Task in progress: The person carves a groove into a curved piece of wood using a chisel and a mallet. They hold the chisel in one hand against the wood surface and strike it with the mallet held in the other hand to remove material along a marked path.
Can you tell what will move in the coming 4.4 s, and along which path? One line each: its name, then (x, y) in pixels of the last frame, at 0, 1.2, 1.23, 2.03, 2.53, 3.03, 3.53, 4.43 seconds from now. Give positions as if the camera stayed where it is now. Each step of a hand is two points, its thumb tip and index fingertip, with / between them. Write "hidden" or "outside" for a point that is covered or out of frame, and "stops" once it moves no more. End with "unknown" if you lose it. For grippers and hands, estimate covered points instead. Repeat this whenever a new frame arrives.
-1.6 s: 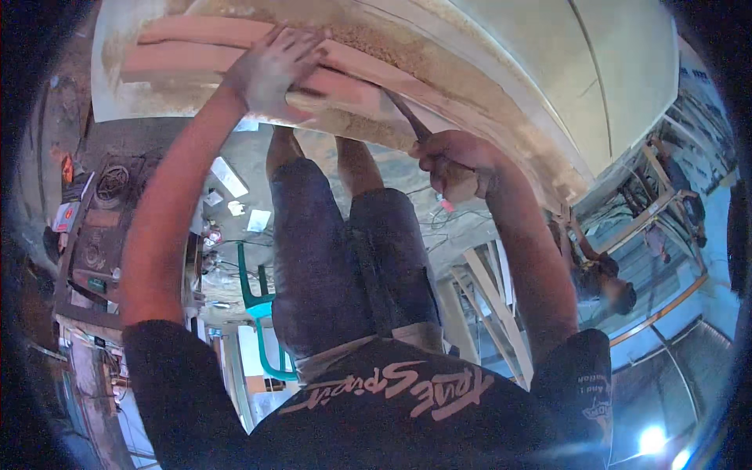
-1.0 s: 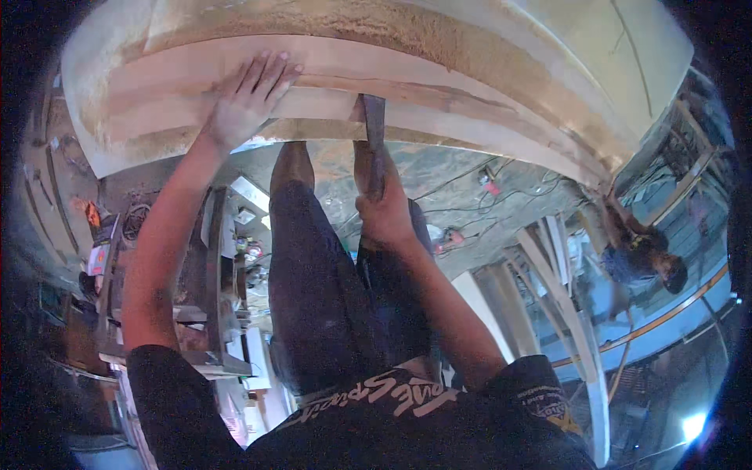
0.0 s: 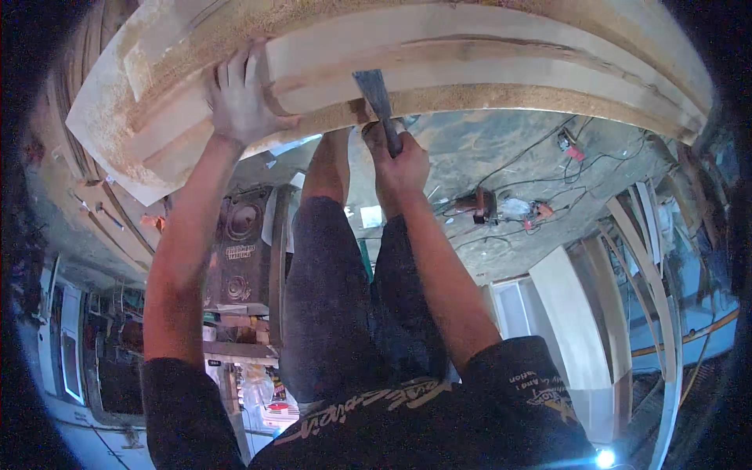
wide metal chisel: (384, 115) (374, 126) (373, 128) (370, 129) (342, 146) (342, 135) (338, 141) (322, 143)
left hand: (298, 107)/(262, 37) (337, 15)/outside (339, 17)/outside (313, 24)/outside (306, 42)/outside (254, 87)/(243, 42) (239, 87)/(232, 48) (217, 102)/(208, 66)
right hand: (383, 145)/(393, 136) (384, 147)/(389, 151) (385, 147)/(389, 151) (381, 148)/(385, 148) (356, 167)/(363, 168) (347, 147)/(354, 149) (347, 164)/(355, 165) (320, 154)/(333, 147)

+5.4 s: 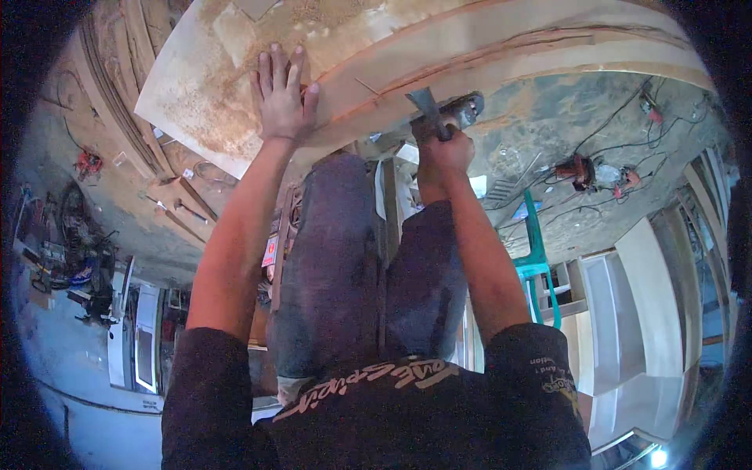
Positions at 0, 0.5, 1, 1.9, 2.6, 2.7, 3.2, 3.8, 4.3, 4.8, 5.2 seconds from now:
wide metal chisel: (434, 116) (436, 108) (417, 113) (392, 107) (390, 110) (380, 113) (346, 134) (347, 124) (326, 142) (342, 138) (317, 144)
left hand: (316, 78)/(301, 44) (317, 74)/(305, 42) (278, 102)/(262, 89) (265, 93)/(253, 72) (263, 88)/(248, 70) (262, 96)/(246, 77) (256, 92)/(248, 75) (282, 59)/(275, 51) (276, 61)/(275, 49) stops
right hand: (432, 126)/(443, 123) (430, 120)/(441, 114) (427, 133)/(435, 135) (390, 129)/(400, 130) (372, 113)/(389, 125) (372, 123)/(386, 130) (348, 154)/(364, 156) (350, 129)/(360, 116) (332, 175)/(345, 171) (339, 160)/(354, 155) (320, 167)/(333, 162)

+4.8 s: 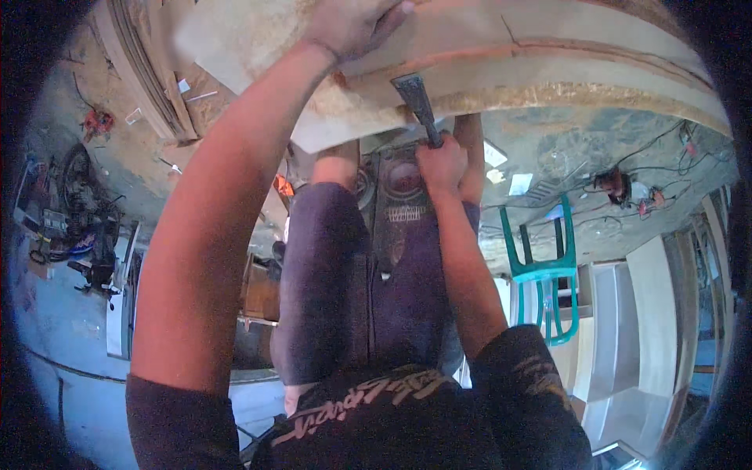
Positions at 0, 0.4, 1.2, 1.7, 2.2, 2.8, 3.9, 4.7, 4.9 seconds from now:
wide metal chisel: (425, 115) (398, 116) (407, 140) (392, 123) (435, 112) (532, 101) (575, 154) (662, 111) (661, 109)
long reddish wood offcut strip: (429, 59) (429, 59) (429, 59) (429, 59) (427, 73) (498, 51) (196, 164) hidden hidden
left hand: (408, 5)/outside (407, 4)/outside (410, 2)/outside (409, 2)/outside (407, 2)/outside (411, 22)/(406, 4) (239, 171)/(232, 159) (636, 38)/(642, 27) (636, 39)/(646, 31)
right hand: (421, 139)/(435, 136) (400, 144)/(413, 141) (418, 178)/(430, 160) (397, 141)/(407, 136) (416, 138)/(422, 138) (515, 155)/(527, 176) (548, 181)/(544, 189) (661, 143)/(646, 136) (660, 141)/(647, 131)

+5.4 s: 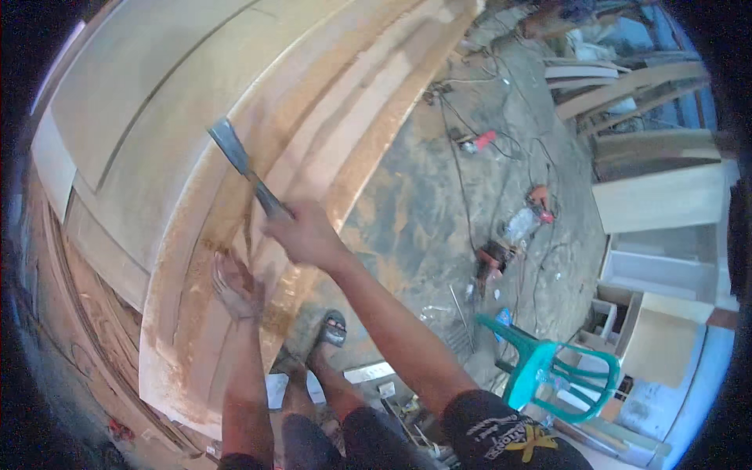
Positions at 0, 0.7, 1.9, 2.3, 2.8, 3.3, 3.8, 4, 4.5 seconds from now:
wide metal chisel: (251, 176) (332, 269) (386, 165) (395, 120) (404, 95) (401, 103) (391, 99) (389, 100) (393, 95)
left hand: (252, 265)/(225, 250) (167, 292)/(171, 284) (280, 184)/(275, 165) (280, 187)/(273, 170) (280, 198)/(271, 180) (324, 122)/(293, 114) (340, 68)/(311, 74) (337, 69)/(308, 78) (343, 70)/(322, 72)
right hand: (258, 225)/(271, 227) (301, 312)/(308, 310) (408, 172)/(409, 177) (416, 129)/(417, 141) (424, 99)/(429, 110) (416, 107)/(421, 114) (409, 106)/(414, 117) (405, 106)/(410, 120) (413, 99)/(417, 111)

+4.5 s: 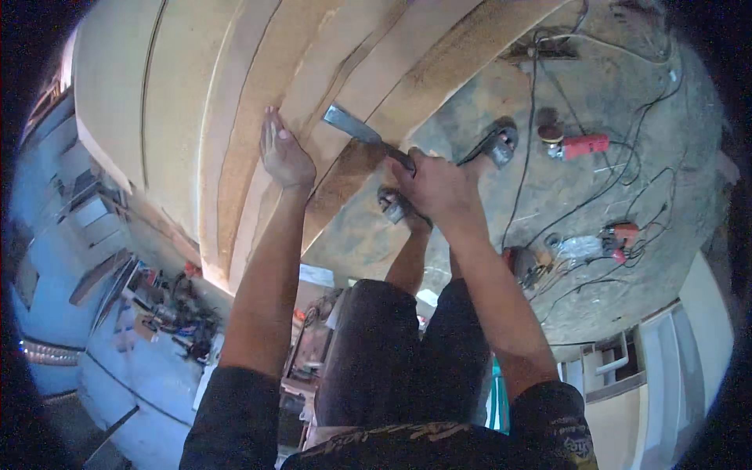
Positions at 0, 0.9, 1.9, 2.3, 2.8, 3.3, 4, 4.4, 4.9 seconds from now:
wide metal chisel: (377, 141) (408, 134) (418, 131) (421, 132) (414, 133) (434, 197) (506, 234) (548, 251) (544, 245)
long thin wood sliver: (353, 65) (353, 65) (353, 65) (353, 65) (353, 65) (353, 65) (353, 65) (351, 96) (329, 104)
left hand: (288, 124)/(282, 102) (302, 127)/(286, 105) (309, 122)/(291, 99) (311, 123)/(291, 100) (335, 124)/(287, 102) (308, 134)/(277, 119) (299, 128)/(301, 123) (325, 120)/(318, 122) (306, 123)/(302, 135)
right hand: (399, 161)/(421, 161) (415, 151)/(434, 154) (429, 147)/(442, 162) (421, 139)/(433, 149) (417, 141)/(437, 158) (468, 212)/(471, 217) (506, 251)/(506, 261) (543, 260)/(528, 279) (540, 254)/(526, 269)

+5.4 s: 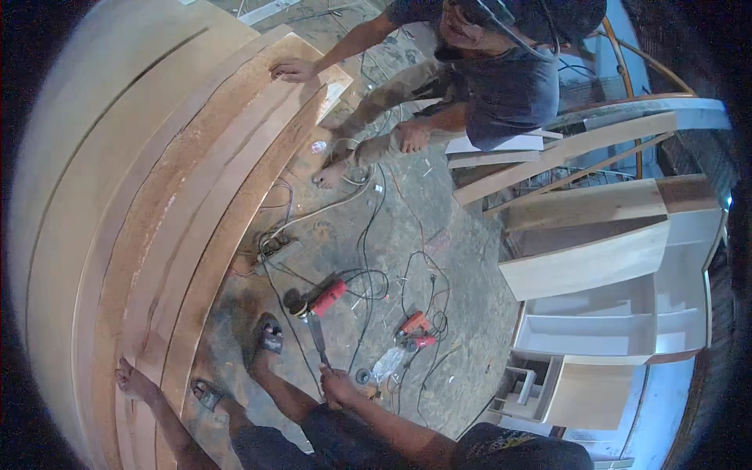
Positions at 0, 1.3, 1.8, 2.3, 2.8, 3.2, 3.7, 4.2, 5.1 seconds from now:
wide metal chisel: (322, 350) (239, 241) (215, 265) (219, 261) (210, 264) (206, 266) (215, 279) (205, 375) (196, 376)
long thin wood sliver: (128, 349) hidden (106, 386) (96, 408) hidden hidden hidden hidden hidden
left hand: (122, 351)/(126, 372) (151, 340)/(141, 331) (120, 370)/(129, 381) (117, 384)/(122, 392) (112, 456)/(122, 467) outside (147, 406)/(135, 402) (146, 408)/(134, 401) (146, 409)/(139, 407)
right hand: (320, 363)/(324, 381) (256, 269)/(257, 259) (218, 273)/(235, 270) (221, 272)/(240, 282) (210, 273)/(236, 289) (210, 277)/(233, 296) (225, 307)/(242, 299) (212, 387)/(235, 400) (201, 384)/(224, 386)

